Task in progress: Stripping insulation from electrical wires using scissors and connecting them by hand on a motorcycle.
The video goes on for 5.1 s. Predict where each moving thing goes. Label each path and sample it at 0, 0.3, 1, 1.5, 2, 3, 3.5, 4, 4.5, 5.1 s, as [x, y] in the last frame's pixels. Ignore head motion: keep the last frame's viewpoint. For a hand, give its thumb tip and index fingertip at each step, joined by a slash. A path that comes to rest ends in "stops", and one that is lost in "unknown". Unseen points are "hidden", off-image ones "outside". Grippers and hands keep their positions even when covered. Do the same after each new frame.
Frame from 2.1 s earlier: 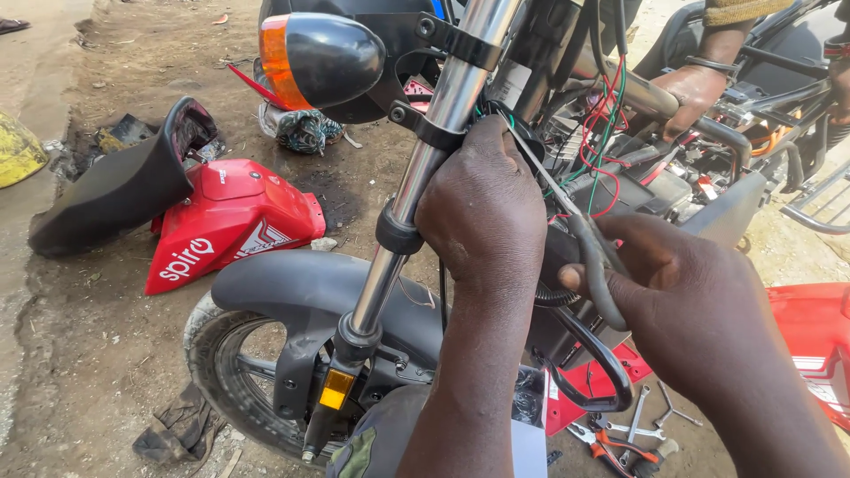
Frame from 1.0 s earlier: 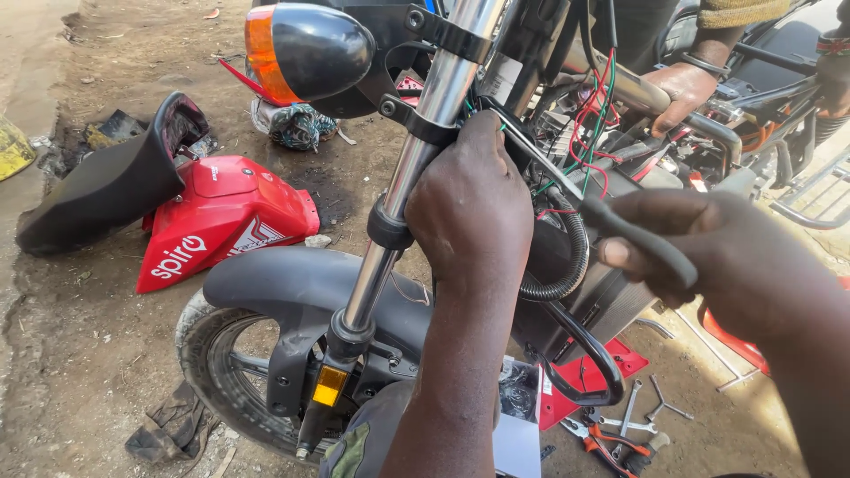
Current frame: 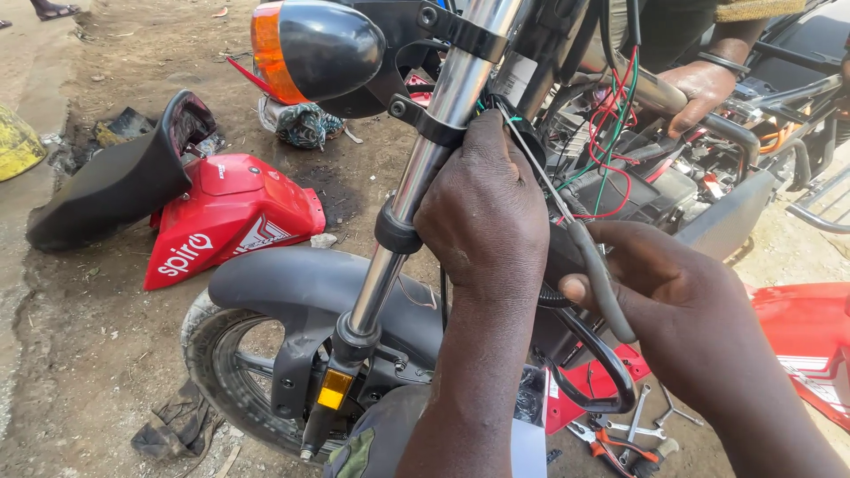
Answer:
grey-handled scissors: [575, 226] [577, 223] [635, 184] [646, 262] [600, 266] [581, 225] [594, 212] [588, 217] [590, 215] [579, 213]
short green wire with white connector: [511, 119] [511, 117] [510, 129] [505, 146] [507, 134] [513, 127] [509, 133] [509, 138] [513, 132] [508, 137]
left hand: [498, 136]/[500, 124] [497, 139]/[504, 132] [498, 145]/[511, 164] [494, 170]/[498, 125] [502, 150]/[505, 117] [502, 144]/[507, 120] [511, 147]/[511, 156] [510, 148]/[510, 158] [521, 155]/[511, 156] [530, 153]/[507, 136]
right hand: [563, 288]/[563, 244] [565, 279]/[573, 245] [662, 242]/[655, 182] [645, 336]/[652, 272] [606, 332]/[588, 287] [577, 285]/[579, 237] [613, 265]/[600, 240] [607, 265]/[595, 245] [605, 274]/[601, 224] [594, 256]/[579, 256]

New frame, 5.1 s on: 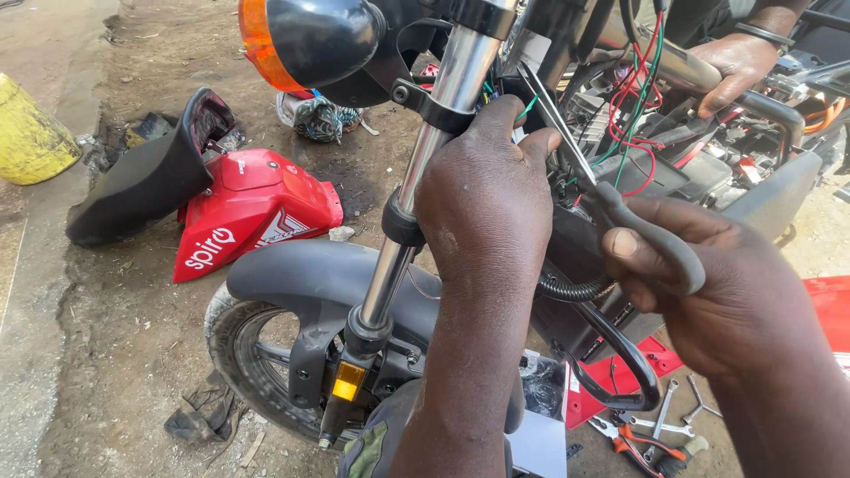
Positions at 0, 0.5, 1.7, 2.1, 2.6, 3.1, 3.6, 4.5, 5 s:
grey-handled scissors: [602, 194] [588, 203] [627, 158] [666, 277] [682, 301] [735, 317] [777, 257] [704, 208] [706, 203]
short green wire with white connector: [525, 116] [523, 111] [523, 133] [522, 133] [524, 122] [539, 144] [532, 135] [529, 152] [530, 155]
left hand: [549, 132]/[523, 114] [507, 127]/[519, 119] [566, 147]/[519, 162] [524, 156]/[514, 82] [526, 131]/[529, 108] [528, 127]/[535, 121] [526, 146]/[516, 133] [521, 174]/[526, 166] [524, 172]/[541, 159]
right hand: [617, 239]/[602, 241] [581, 264]/[581, 222] [622, 217]/[629, 182] [671, 348]/[667, 287] [685, 377]/[686, 310] [738, 393]/[730, 324] [784, 288]/[803, 262] [735, 210]/[746, 223] [539, 145]/[552, 153]

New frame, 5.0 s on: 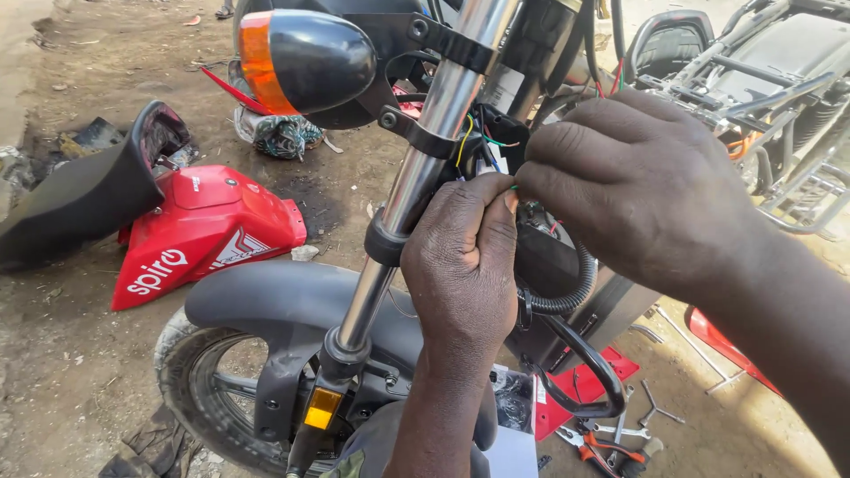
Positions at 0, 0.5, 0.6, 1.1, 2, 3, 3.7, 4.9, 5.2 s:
grey-handled scissors: [658, 226] [685, 221] stops
short green wire with white connector: [506, 181] [504, 170] [505, 169] [502, 171] [490, 181] [490, 173] [499, 170] [492, 178] [492, 178]
red wire: [604, 173] [604, 173] [604, 173] [583, 161] [567, 185] [655, 190] [571, 210] [538, 181] [527, 160]
long green wire: [604, 143] [604, 143] [604, 143] [600, 118] [541, 197] [558, 208] [550, 185] [616, 138] [566, 184]
left hand: [502, 195]/[516, 184] [502, 189]/[506, 178] [503, 190]/[507, 178] [502, 189]/[506, 178] [487, 204]/[478, 198] [559, 228]/[535, 211] [549, 222]/[536, 234] [491, 224]/[480, 264] [470, 188]/[480, 162]
right hand: [515, 171]/[526, 178] [668, 159]/[658, 136] [647, 133]/[664, 116] [590, 148]/[572, 130] [569, 192]/[560, 198] [663, 201]/[641, 231] [578, 256]/[550, 269] [611, 169]/[596, 159] [611, 162]/[597, 118]

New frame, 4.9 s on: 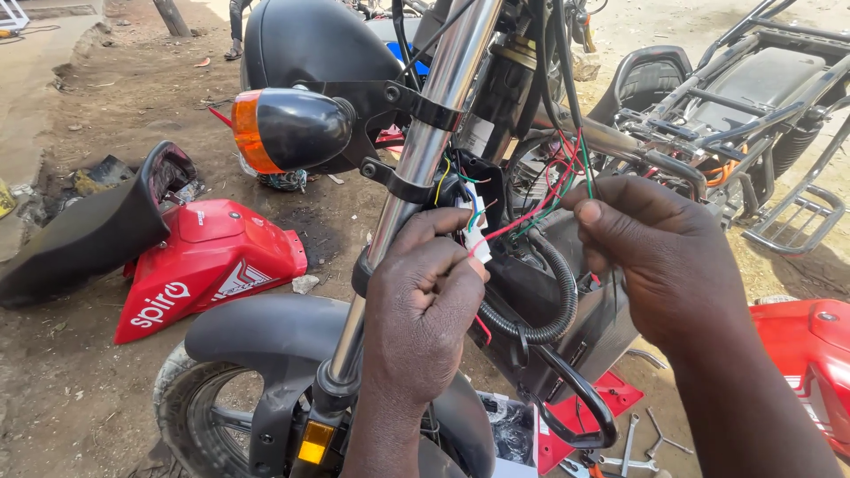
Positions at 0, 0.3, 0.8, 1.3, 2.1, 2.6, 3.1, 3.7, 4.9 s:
grey-handled scissors: [646, 271] [646, 271] [646, 271] [646, 271] [646, 271] [646, 271] [646, 271] [646, 271] [708, 317]
short green wire with white connector: [474, 219] [474, 219] [474, 219] [474, 219] [475, 223] [477, 224] [458, 222] [457, 224] [444, 233]
red wire: [511, 226] [500, 207] [458, 192] [469, 200] [486, 207] [487, 208] [467, 204] [458, 202] [453, 218]
long green wire: [588, 179] [534, 228] stops
left hand: [470, 266]/[461, 303] [449, 233]/[458, 209] [413, 232]/[422, 210] [446, 244]/[448, 214] [455, 238]/[468, 221] [460, 237]/[459, 235] [445, 238]/[448, 234] [443, 236]/[442, 234] [431, 242]/[422, 238]
right hand: [583, 209]/[571, 199] [574, 210]/[558, 172] [503, 174]/[508, 172] [505, 195]/[505, 188] [577, 244]/[571, 192] unknown

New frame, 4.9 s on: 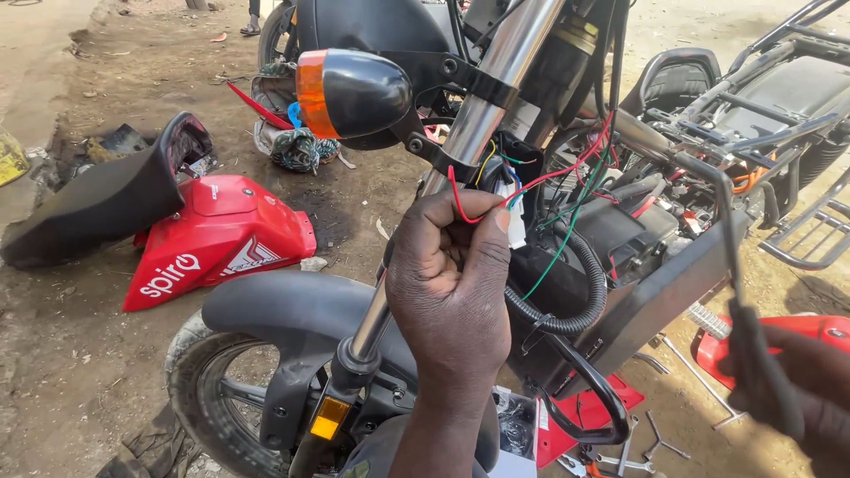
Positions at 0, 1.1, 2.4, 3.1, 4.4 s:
grey-handled scissors: [742, 316] [561, 285] [727, 340] [702, 295] [684, 301]
short green wire with white connector: [511, 203] [510, 200] [524, 175] stops
red wire: [525, 187] [526, 199] [665, 194] [631, 180] [684, 167]
left hand: [497, 211]/[490, 206] [500, 231]/[482, 226] [669, 186]/[672, 210] [628, 169]/[602, 42] [660, 167]/[664, 171]
right hand: [756, 347]/[737, 339] [566, 357]/[540, 297] [716, 426]/[703, 353] [672, 370]/[721, 307] [643, 365]/[671, 304]

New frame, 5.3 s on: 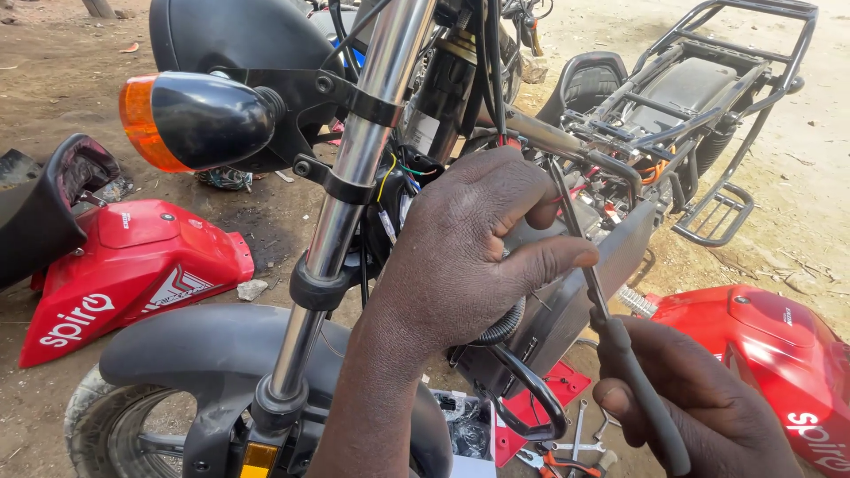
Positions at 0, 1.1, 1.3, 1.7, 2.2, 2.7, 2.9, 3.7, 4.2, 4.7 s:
grey-handled scissors: [606, 321] [598, 308] [595, 301] [594, 299] [610, 290] [605, 314] [587, 306] stops
red wire: [568, 195] [566, 182] [570, 193] [568, 196] [546, 210] [560, 187] [572, 199] [546, 198] [559, 200] [564, 198]
left hand: [593, 246]/[524, 238] [536, 192]/[527, 217] [540, 199]/[533, 219] [577, 250]/[552, 220] [576, 222]/[502, 236] [539, 191]/[548, 191] [536, 192]/[515, 237] [582, 230]/[539, 226] [539, 195]/[549, 204] [551, 215]/[550, 204]
right hand: [607, 400]/[590, 335] [572, 377]/[595, 318] [564, 364]/[595, 318] [578, 382]/[589, 315] [606, 353]/[593, 324] [568, 386]/[597, 334] [559, 368]/[583, 323] [576, 375]/[579, 319] [575, 381]/[575, 323] [560, 374]/[578, 323]

